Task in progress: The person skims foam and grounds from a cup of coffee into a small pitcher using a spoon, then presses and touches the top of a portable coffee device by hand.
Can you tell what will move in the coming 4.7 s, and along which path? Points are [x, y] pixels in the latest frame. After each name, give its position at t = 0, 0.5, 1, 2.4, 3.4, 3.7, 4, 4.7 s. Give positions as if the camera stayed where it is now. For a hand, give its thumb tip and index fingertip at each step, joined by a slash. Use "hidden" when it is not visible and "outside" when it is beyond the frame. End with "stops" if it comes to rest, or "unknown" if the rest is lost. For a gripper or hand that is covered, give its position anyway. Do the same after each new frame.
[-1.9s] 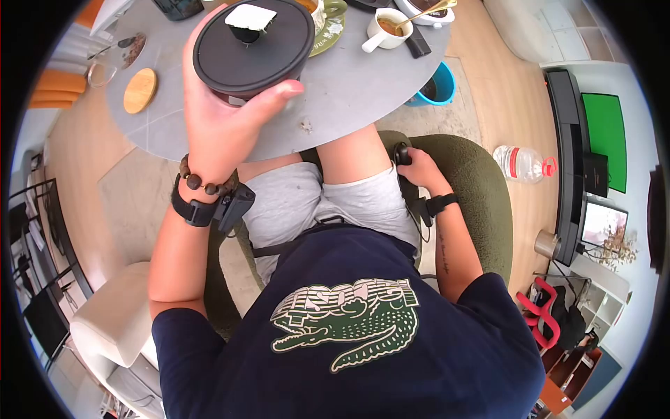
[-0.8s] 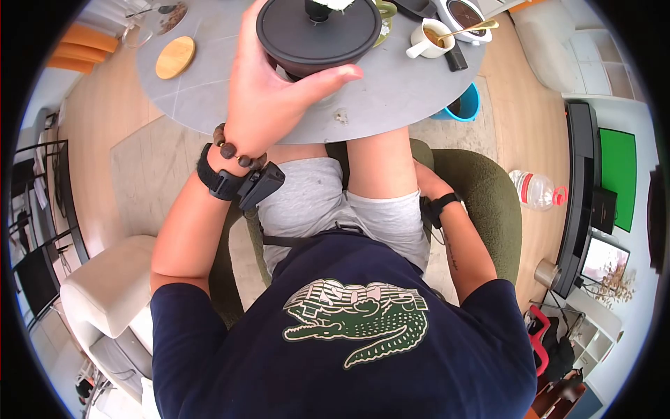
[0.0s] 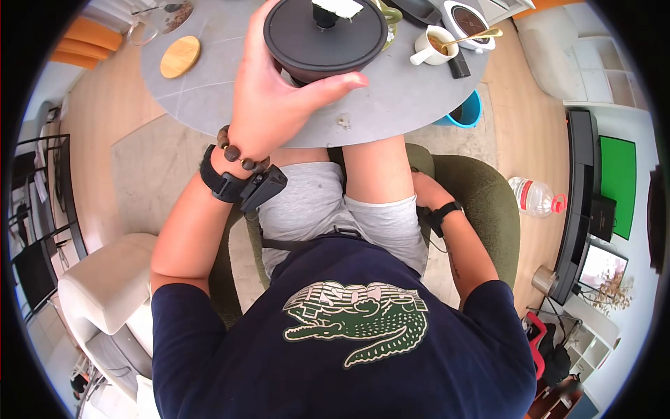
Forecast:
black manual coffee grinder with glass base: [326, 41] [322, 41] [321, 38] [306, 41] [306, 40] [308, 41] stops
left hand: [349, 88]/[292, 13] [346, 82]/[304, 13] [358, 84]/outside [356, 91]/outside [355, 96]/outside stops
right hand: [398, 193]/[395, 178] [418, 196]/[413, 186] [443, 148]/[434, 138] outside [323, 18]/outside [318, 27]/outside outside [306, 25]/outside

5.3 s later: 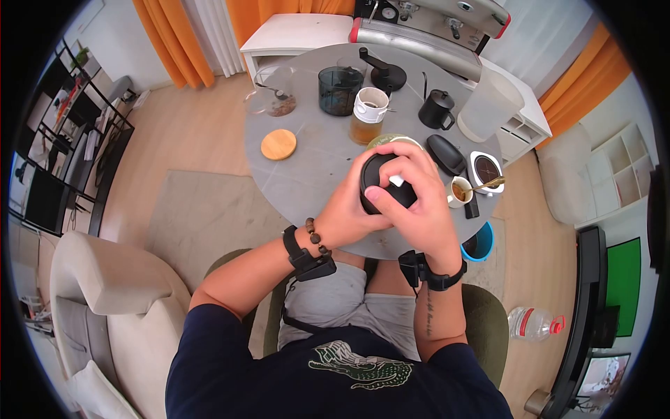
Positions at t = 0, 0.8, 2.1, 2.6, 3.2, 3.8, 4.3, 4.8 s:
right hand: [375, 192]/[381, 178] [410, 167]/[401, 159] [407, 169]/[396, 147] [391, 169]/[407, 164] [381, 179]/[389, 162] [387, 178]/[395, 156] [380, 174]/[385, 152] [388, 159]/[393, 151]

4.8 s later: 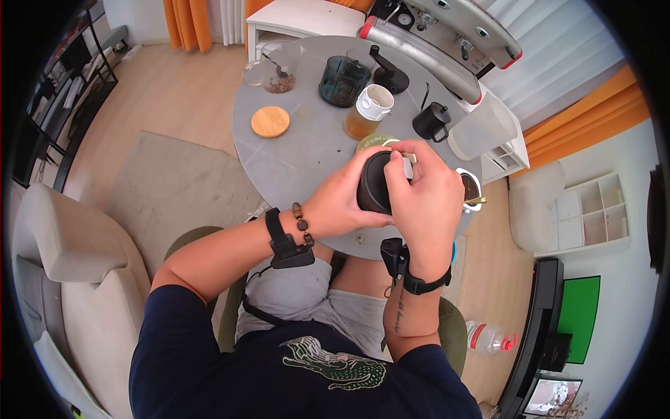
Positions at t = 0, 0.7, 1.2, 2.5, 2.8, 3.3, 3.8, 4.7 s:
black manual coffee grinder with glass base: [382, 185] [387, 185] [387, 185] [416, 204] [412, 202] [415, 200] stops
left hand: [394, 223]/[389, 148] [392, 226]/[387, 148] [390, 224]/[386, 147] [419, 200]/[419, 166] [412, 183]/[404, 165] [415, 175]/[404, 164] [424, 174]/[417, 162] [417, 181]/[421, 172]
right hand: [396, 159]/[401, 152] [421, 177]/[394, 162] [413, 181]/[394, 162] [407, 247]/[437, 206] [405, 247]/[431, 205] [407, 242]/[436, 206] stops

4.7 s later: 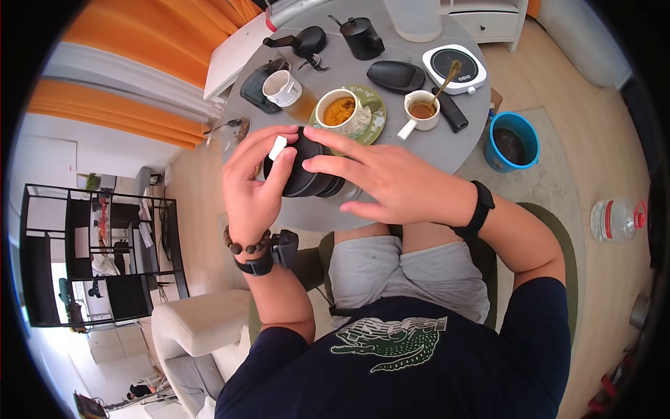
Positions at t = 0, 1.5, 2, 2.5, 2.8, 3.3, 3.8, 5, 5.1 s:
black manual coffee grinder with glass base: [306, 167] [282, 180] [281, 177] [274, 181] [275, 182] [277, 184] [279, 186] [286, 180] [287, 178]
left hand: [290, 150]/[291, 137] [258, 169]/[265, 140] [256, 171]/[266, 141] [261, 172]/[266, 141] [256, 172]/[268, 141] [251, 174]/[270, 142] [252, 175]/[271, 143] [322, 206]/[302, 141] [324, 199]/[301, 142]
right hand: [352, 205]/[309, 167] [263, 166]/[257, 144] [269, 159]/[265, 143] [266, 172]/[256, 154] [272, 177]/[264, 157] [272, 179]/[274, 156] [274, 180]/[275, 157] [256, 178]/[267, 154] [252, 181]/[269, 156]

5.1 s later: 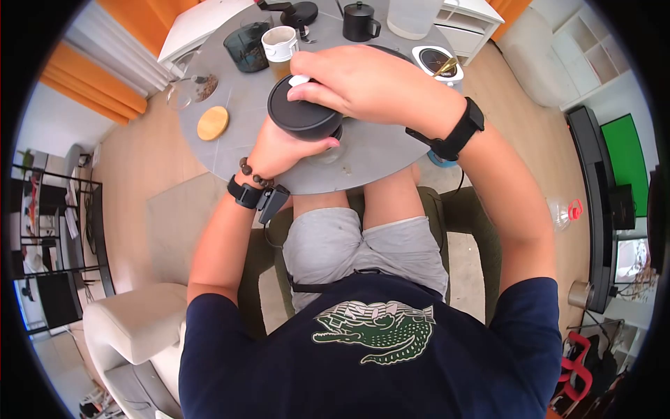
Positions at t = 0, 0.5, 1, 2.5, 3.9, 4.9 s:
black manual coffee grinder with glass base: [309, 114] [311, 115] [310, 112] [312, 99] [312, 103] [309, 105]
left hand: [335, 146]/[316, 88] [336, 146]/[319, 93] [334, 141]/[319, 95] [345, 114]/[317, 72] [337, 122]/[330, 86] [340, 128]/[333, 94]
right hand: [292, 98]/[309, 82] [300, 99]/[318, 80] [300, 97]/[318, 76] [324, 75]/[318, 71] [304, 57]/[290, 57] [285, 76]/[265, 67]

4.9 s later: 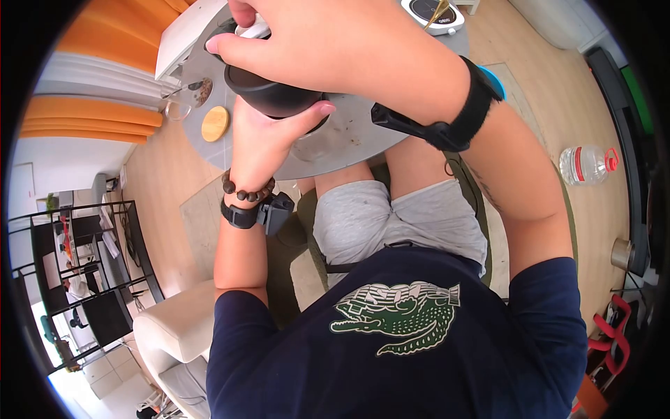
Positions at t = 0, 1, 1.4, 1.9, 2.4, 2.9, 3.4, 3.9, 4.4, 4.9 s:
black manual coffee grinder with glass base: [280, 93] [291, 97] [279, 103] [269, 102] [266, 103] [259, 104] [259, 110] [266, 103] stops
left hand: [325, 107]/[311, 72] [327, 128]/[303, 60] [308, 134]/[298, 70] [313, 116]/[283, 78] [310, 118]/[265, 70] [298, 122]/[254, 71] [304, 124]/[257, 72] [308, 125]/[262, 71] [305, 125]/[263, 71] [302, 124]/[271, 78]
right hand: [229, 79]/[220, 70] [264, 41]/[233, 58] [248, 42]/[238, 57] [239, 91]/[233, 82] [222, 83]/[221, 60] [217, 80]/[221, 65] [221, 91]/[217, 80] [227, 87]/[238, 75] [240, 84]/[220, 88] [241, 85]/[221, 90]

